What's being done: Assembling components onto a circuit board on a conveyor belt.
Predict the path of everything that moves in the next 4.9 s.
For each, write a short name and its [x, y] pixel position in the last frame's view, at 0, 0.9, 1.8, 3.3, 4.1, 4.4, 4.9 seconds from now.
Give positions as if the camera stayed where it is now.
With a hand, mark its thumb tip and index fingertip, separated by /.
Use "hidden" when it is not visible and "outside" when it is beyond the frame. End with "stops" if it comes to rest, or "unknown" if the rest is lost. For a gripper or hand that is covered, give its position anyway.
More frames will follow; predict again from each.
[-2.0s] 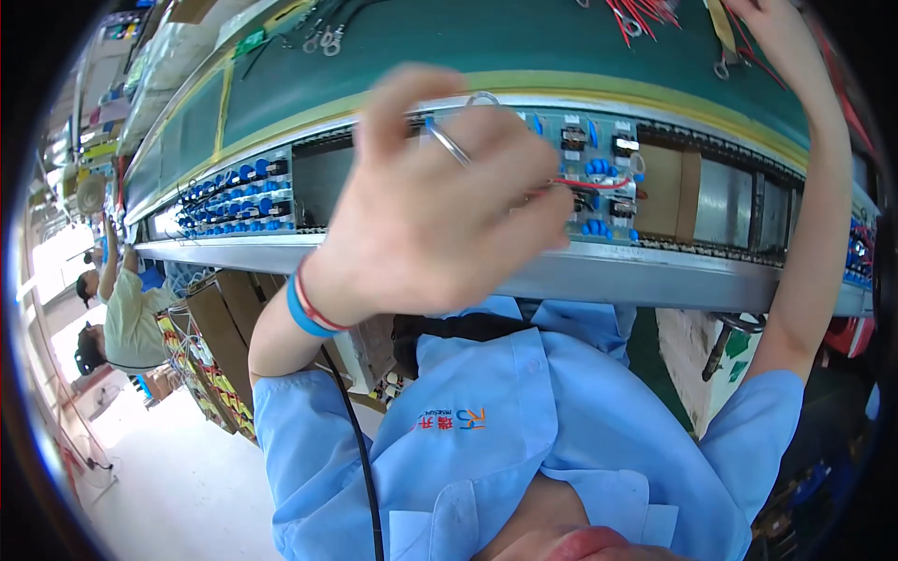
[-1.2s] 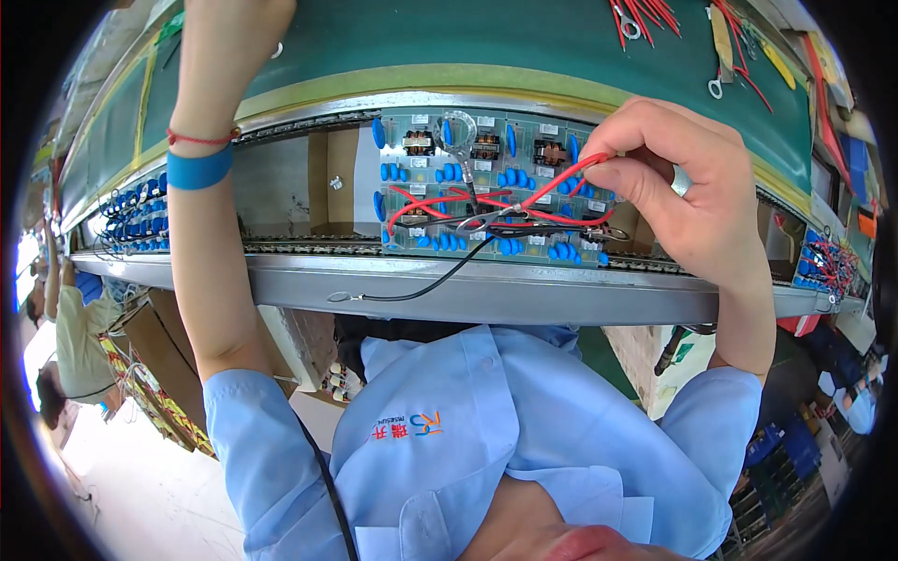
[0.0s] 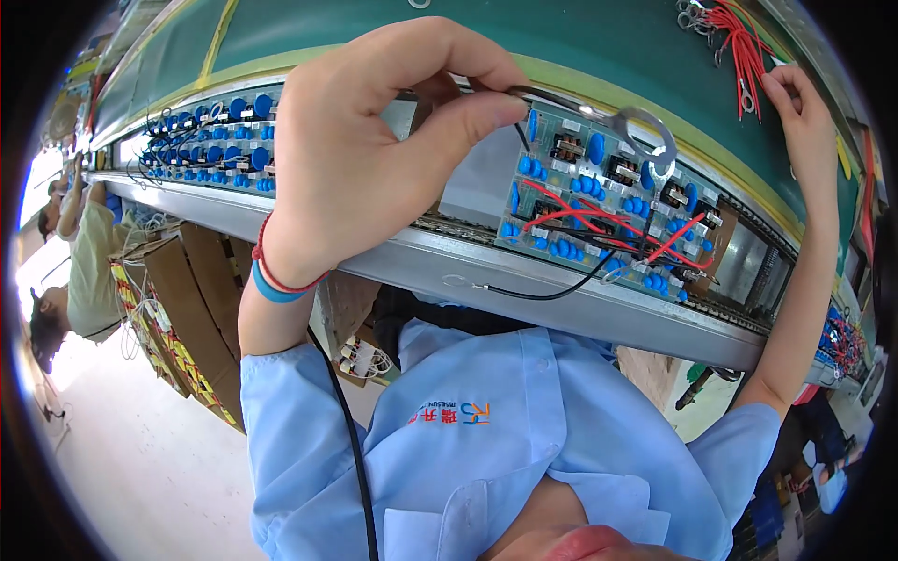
red wire with ring terminal: hidden hidden [562, 51] [532, 190] stops
red wire with ring terminal: hidden hidden hidden hidden [821, 85] [745, 63] [621, 55]
black wire with ring terminal: [547, 98] [582, 194] stops
black wire with ring terminal: hidden hidden hidden [680, 237] [631, 260] stops
left hand: [490, 111]/[493, 86] outside outside [644, 158]/[640, 149] outside outside outside

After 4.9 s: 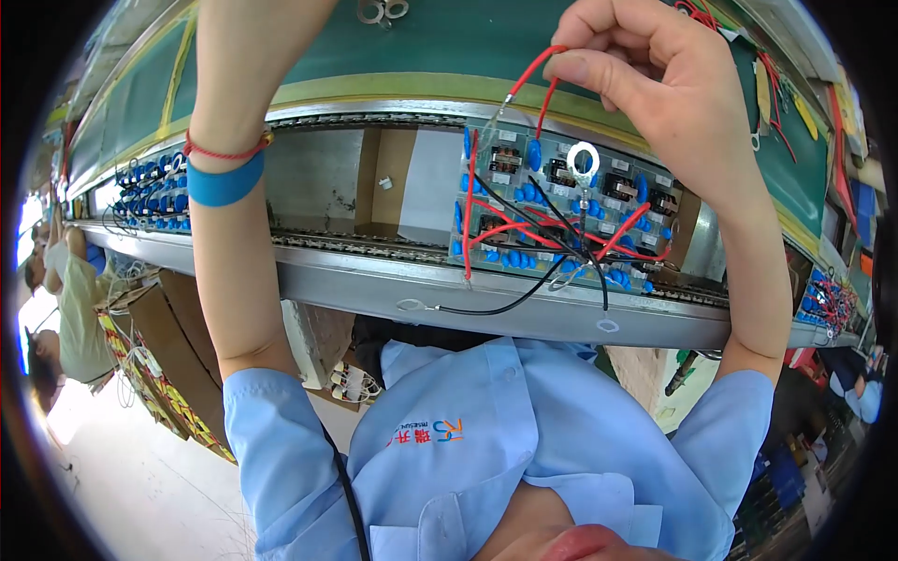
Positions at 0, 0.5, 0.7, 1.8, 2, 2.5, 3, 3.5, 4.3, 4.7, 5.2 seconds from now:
red wire with ring terminal: [550, 56] [533, 205] stops
red wire with ring terminal: hidden hidden hidden hidden hidden hidden [773, 52] [818, 105] [592, 133] [615, 212] [595, 247]
black wire with ring terminal: hidden hidden [653, 92] [553, 271] [548, 265] [533, 239] stops
left hand: outside outside outside [641, 187]/[659, 175] [612, 233]/[658, 218] outside outside outside outside outside [702, 166]/[703, 138]
right hand: [560, 64]/[567, 59] [619, 125]/[582, 95] [739, 72]/[750, 66] [725, 74]/[738, 78] [727, 67]/[737, 73] [741, 60]/[745, 54] [797, 71]/[792, 57] [793, 96]/[790, 71] [626, 128]/[624, 127] [628, 159]/[610, 145] [725, 62]/[739, 71]

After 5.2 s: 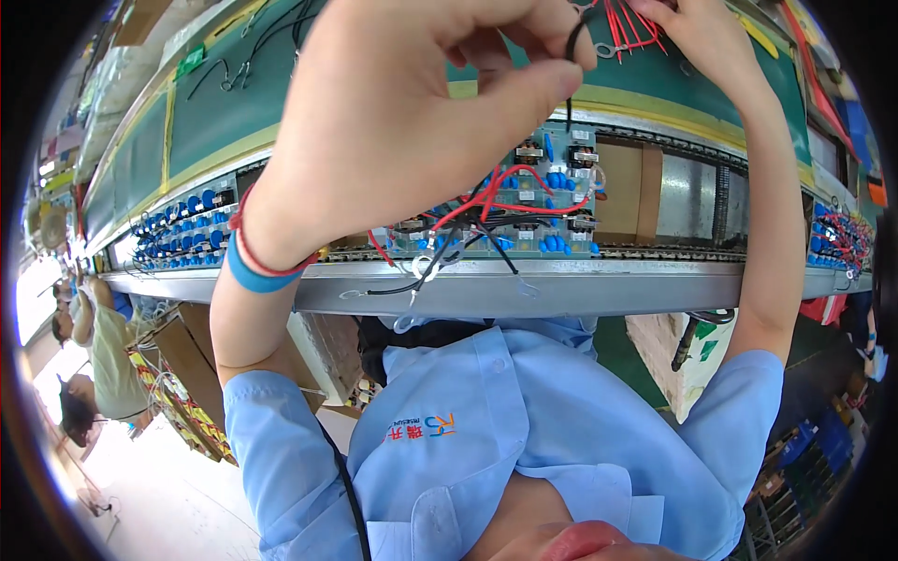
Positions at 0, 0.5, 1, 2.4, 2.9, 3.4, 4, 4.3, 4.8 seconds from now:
red wire with ring terminal: hidden hidden hidden hidden hidden hidden [564, 84] [548, 87] [505, 111]
black wire with ring terminal: [572, 49] [499, 180] [486, 248] [466, 260] [478, 215] [509, 190] stops
left hand: [567, 96]/[558, 70] [537, 146]/[592, 151] [554, 186]/[594, 168] [547, 211]/[590, 190] [567, 188]/[587, 164] [429, 84]/[513, 59] [304, 178]/[307, 147] [309, 192]/[313, 166] [362, 303]/[319, 272]
right hand: [637, 2]/[659, 7] outside/[664, 8] outside/[668, 2] outside outside unknown

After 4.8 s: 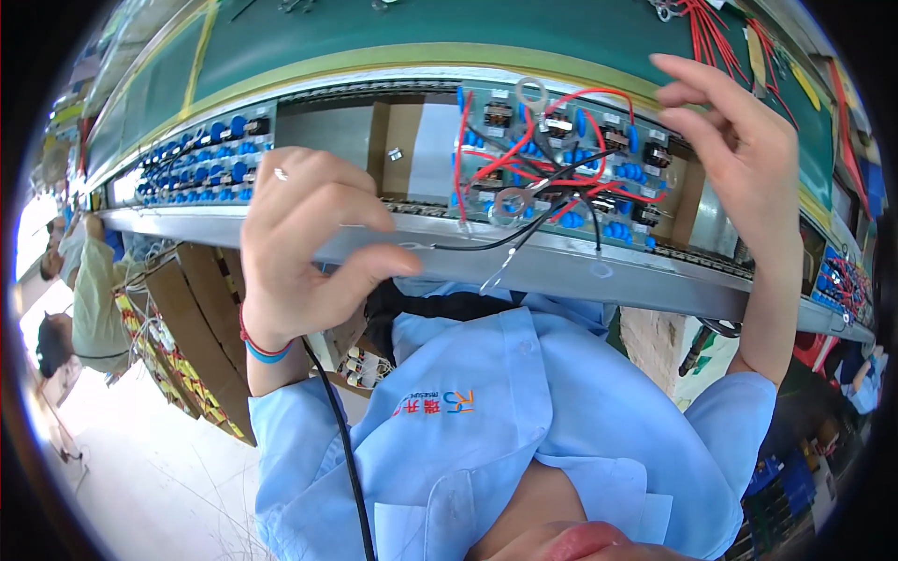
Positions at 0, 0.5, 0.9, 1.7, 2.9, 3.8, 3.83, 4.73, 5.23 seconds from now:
circuit board with blue capacitors: [561, 165] [561, 165] [554, 168] [756, 226] [810, 262] [829, 279] stops
circuit board with blue capacitors: [213, 160] [213, 160] [213, 160] [214, 160] [516, 153] stops
black wire with ring terminal: [494, 244] [452, 165] hidden hidden hidden hidden hidden hidden hidden
left hand: [413, 260]/[371, 218] [404, 168]/[401, 139] [277, 216]/[263, 189] [212, 178]/[213, 182] [483, 204]/[465, 208] outside outside outside outside
right hand: [673, 115]/[662, 68] [513, 319]/[466, 287] [493, 251]/[428, 203] [707, 269]/[700, 226] [771, 296]/[779, 259] [779, 305]/[792, 271] [777, 299]/[791, 267] [824, 343]/[825, 342] [826, 317]/[826, 319]

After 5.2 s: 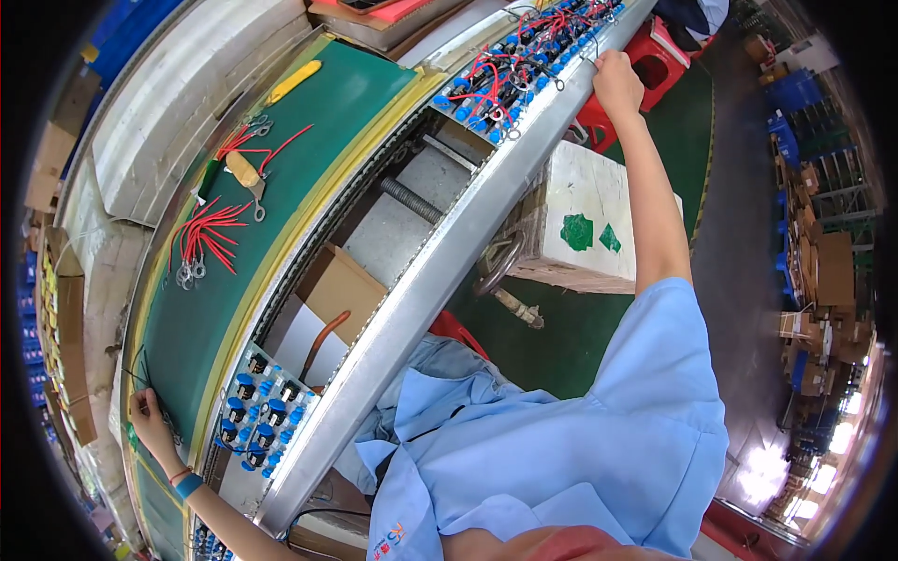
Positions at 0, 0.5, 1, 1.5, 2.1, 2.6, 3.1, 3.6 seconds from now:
left hand: [146, 388]/[147, 394] [146, 389]/[148, 396] [148, 390]/[149, 395] [149, 390]/[149, 393] [133, 405]/[132, 407] [155, 390]/[153, 395] [127, 417]/[128, 411] [123, 425]/[124, 427]
right hand: [598, 60]/[604, 60] [601, 49]/[608, 50] [608, 44]/[601, 47] [584, 28]/[585, 38] [626, 0]/outside [224, 192]/[225, 164] [212, 145]/[216, 147] [226, 181]/[225, 170]

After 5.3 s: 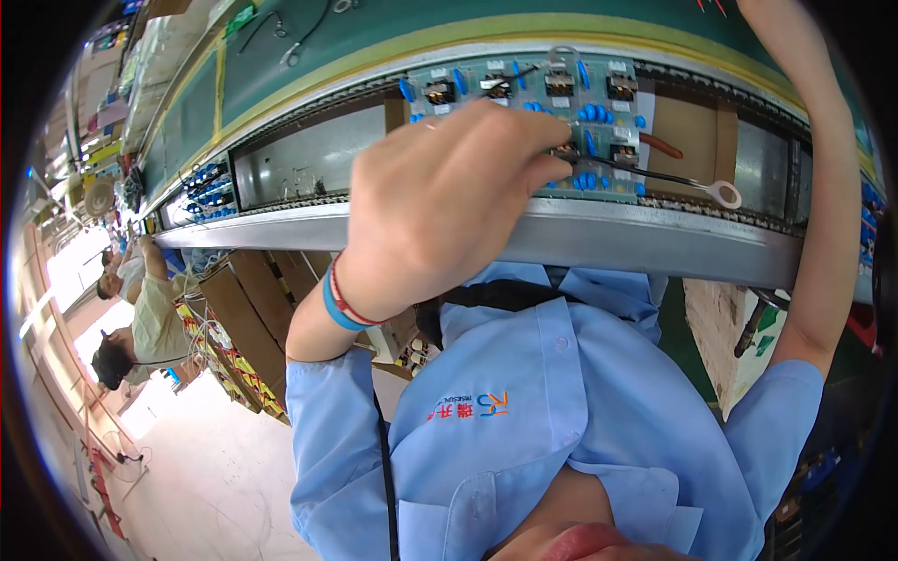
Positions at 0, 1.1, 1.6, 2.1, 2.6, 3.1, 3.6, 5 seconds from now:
red wire with ring terminal: hidden hidden hidden hidden [548, 81] [538, 108] [548, 181] [490, 160]
black wire with ring terminal: [638, 171] [614, 199] stops
black wire with ring terminal: hidden hidden hidden [463, 111] [514, 186] stops
left hand: [517, 149]/[529, 132] [456, 74]/[496, 37] [549, 165]/[578, 149] [554, 189]/[577, 164] outside outside outside outside

